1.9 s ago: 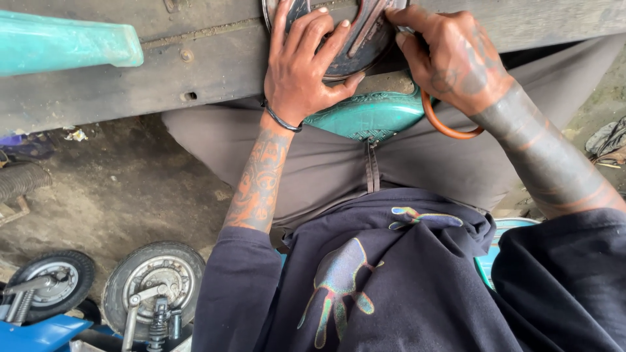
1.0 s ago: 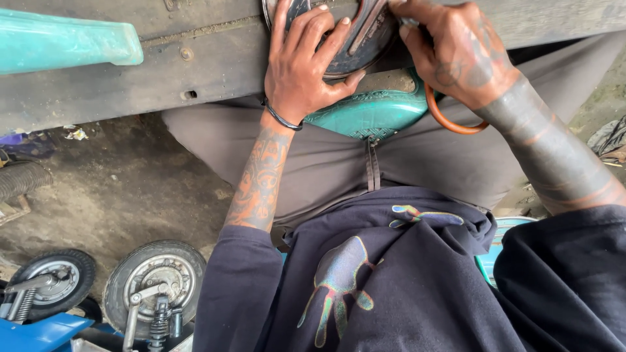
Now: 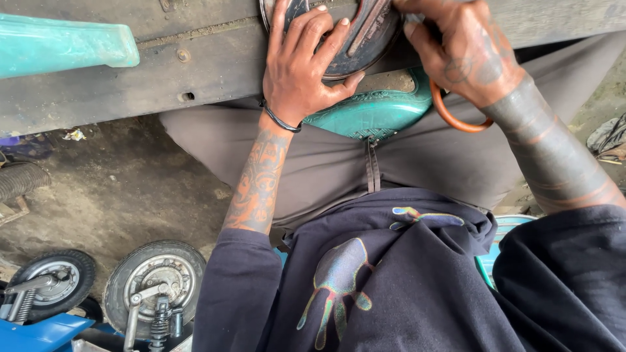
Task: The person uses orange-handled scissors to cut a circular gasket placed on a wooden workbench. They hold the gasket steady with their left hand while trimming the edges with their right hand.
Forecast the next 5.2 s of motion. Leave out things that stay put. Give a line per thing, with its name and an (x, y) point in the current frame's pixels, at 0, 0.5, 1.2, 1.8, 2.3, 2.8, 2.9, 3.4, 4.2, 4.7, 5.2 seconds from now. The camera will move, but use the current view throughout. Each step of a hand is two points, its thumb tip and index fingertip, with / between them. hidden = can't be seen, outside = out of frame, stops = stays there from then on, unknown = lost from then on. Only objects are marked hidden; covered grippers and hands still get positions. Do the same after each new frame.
orange-handled scissors: (444, 80) (442, 75) (479, 87) (477, 133) (451, 151) (425, 113) (424, 101) (508, 86) outside outside outside
round black and red metal plate with gasket: (331, 15) (330, 13) (331, 8) (334, 11) (341, 25) (334, 16) (330, 11) (324, 7) (333, 2) (329, 9) (331, 3)
left hand: (365, 65)/(348, 25) (365, 65)/(346, 22) (366, 67)/(342, 22) (300, 22)/(289, 4) (351, 75)/(326, 14) (349, 78)/(315, 28) (349, 82)/(317, 24) (339, 70)/(308, 16) (348, 60)/(317, 14) (341, 61)/(311, 11) (348, 70)/(323, 22)
right hand: (414, 27)/(399, 6) (417, 20)/(414, 5) (474, 32)/(469, 3) (486, 93)/(479, 64) (463, 141)/(447, 95) (408, 98)/(406, 62) (406, 88)/(402, 54) (505, 58)/(531, 14) outside outside outside

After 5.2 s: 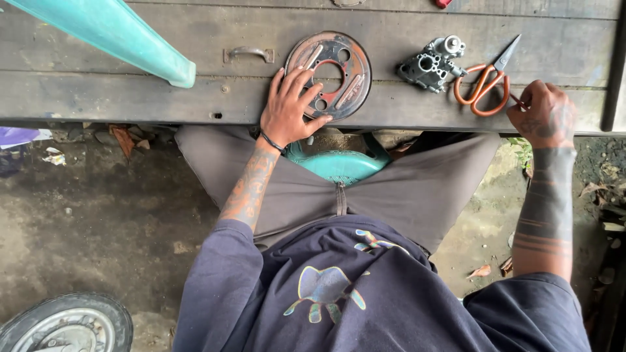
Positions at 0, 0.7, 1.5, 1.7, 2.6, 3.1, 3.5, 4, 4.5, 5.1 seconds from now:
orange-handled scissors: (490, 80) (490, 80) (490, 80) (490, 80) (490, 80) (490, 80) (489, 76) (510, 112) (381, 145) (371, 134)
red-handled small brush: (517, 101) (369, 126) (388, 103) (398, 90) (413, 92) (524, 84) stops
left hand: (332, 116)/(321, 86) (343, 120)/(318, 93) (345, 120)/(318, 94) (344, 120)/(318, 94) (346, 119)/(319, 94) stops
right hand: (517, 105)/(524, 103) (376, 135)/(379, 137) (391, 124)/(379, 97) (397, 115)/(389, 89) (424, 114)/(413, 96) (504, 76)/(527, 70) (485, 85)/(505, 74) (512, 106)/(507, 91) (377, 126)/(377, 129) (362, 116)/(358, 91)

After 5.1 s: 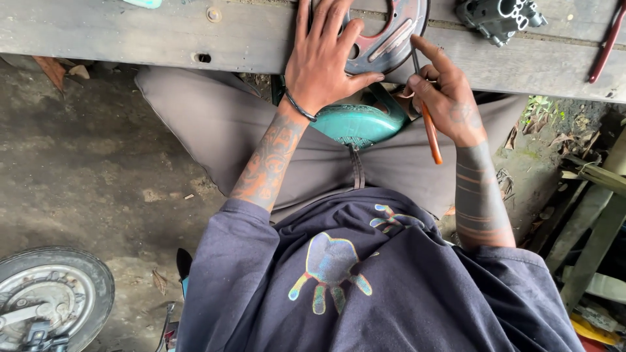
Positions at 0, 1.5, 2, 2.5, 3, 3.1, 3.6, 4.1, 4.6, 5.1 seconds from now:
orange-handled scissors: (424, 106) (425, 82) (431, 93) (493, 81) (451, 91) (447, 92) (467, 91) (461, 95) (457, 98) (470, 92)
right hand: (412, 78)/(411, 40) (430, 81)/(412, 53) (422, 65)/(416, 43) (443, 62)/(414, 37) (420, 57)/(419, 35) (420, 58)/(417, 38) (418, 58)/(408, 40) (411, 64)/(401, 48) (413, 62)/(402, 46) (421, 56)/(407, 42)

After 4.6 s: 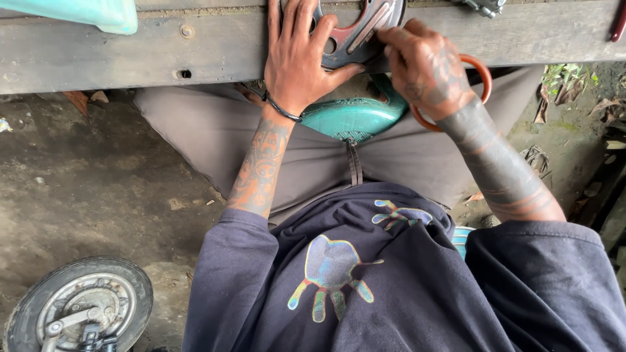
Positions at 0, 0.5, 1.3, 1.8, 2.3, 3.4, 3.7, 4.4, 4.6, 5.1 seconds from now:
orange-handled scissors: (442, 82) (454, 73) (426, 79) (415, 88) (417, 102) (421, 132) (417, 126) (405, 92) (402, 91) (418, 84)
round black and red metal plate with gasket: (346, 18) (346, 16) (341, 13) (341, 16) (338, 5) (338, 5) (338, 5) (338, 8) (340, 5) (343, 16)
left hand: (368, 64)/(330, 26) (371, 64)/(331, 29) (369, 65)/(329, 29) (368, 65)/(328, 29) (380, 113)/(362, 78) (401, 155)/(399, 155) (409, 154)/(403, 124) (359, 56)/(340, 6) (355, 54)/(335, 24) (355, 47)/(329, 31)
right hand: (394, 49)/(380, 33) (401, 41)/(385, 28) (396, 32)/(393, 23) (398, 41)/(392, 34) (429, 46)/(431, 36) (400, 136)/(397, 88) (409, 114)/(422, 64) (372, 105)/(380, 38) (369, 102)/(378, 35) (393, 73)/(381, 36)

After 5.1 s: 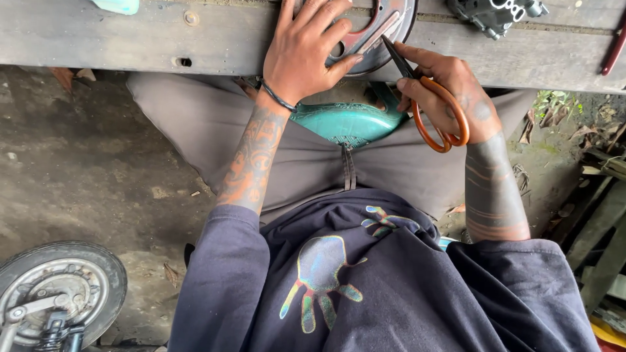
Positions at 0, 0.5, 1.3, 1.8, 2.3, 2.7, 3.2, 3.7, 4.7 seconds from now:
orange-handled scissors: (424, 96) (429, 92) (419, 93) (398, 109) (410, 100) (403, 109) (399, 112) (395, 114) (398, 106)
round black and red metal plate with gasket: (358, 20) (355, 23) (355, 21) (357, 15) (358, 20) (357, 25) (357, 28) (356, 29) (353, 32)
left hand: (366, 52)/(342, 33) (364, 55)/(340, 36) (363, 51)/(342, 22) (336, 6)/outside (327, 11)/(347, 5) (324, 16)/(345, 10) (323, 18)/(317, 31) (322, 19)/(316, 31) (321, 18)/(313, 27)
right hand: (402, 82)/(393, 44) (414, 87)/(391, 50) (410, 92)/(395, 40) (405, 109)/(389, 45) (422, 105)/(400, 40) (414, 116)/(391, 50) (407, 114)/(387, 52) (405, 110)/(384, 52) (408, 107)/(386, 48)

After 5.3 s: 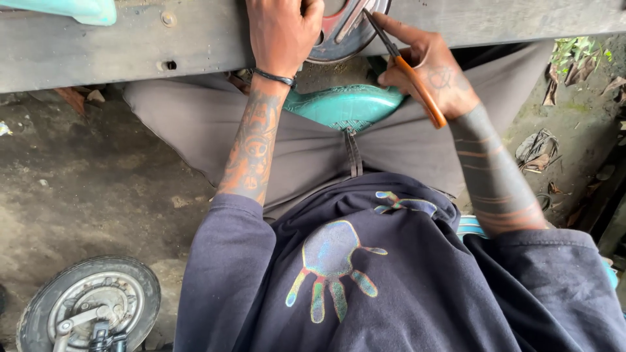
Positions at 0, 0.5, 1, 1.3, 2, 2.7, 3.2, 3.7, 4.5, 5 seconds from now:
orange-handled scissors: (407, 70) (382, 81) (378, 83) (369, 85) (367, 72) (363, 80) (365, 70) (364, 70) (365, 69) (359, 58)
right hand: (380, 78)/(370, 15) (365, 66)/(371, 16) (381, 68)/(373, 13) (382, 64)/(371, 7) (380, 63)/outside (374, 76)/(371, 0) (376, 65)/(375, 0) (374, 62)/outside (381, 66)/outside (373, 57)/(369, 3)

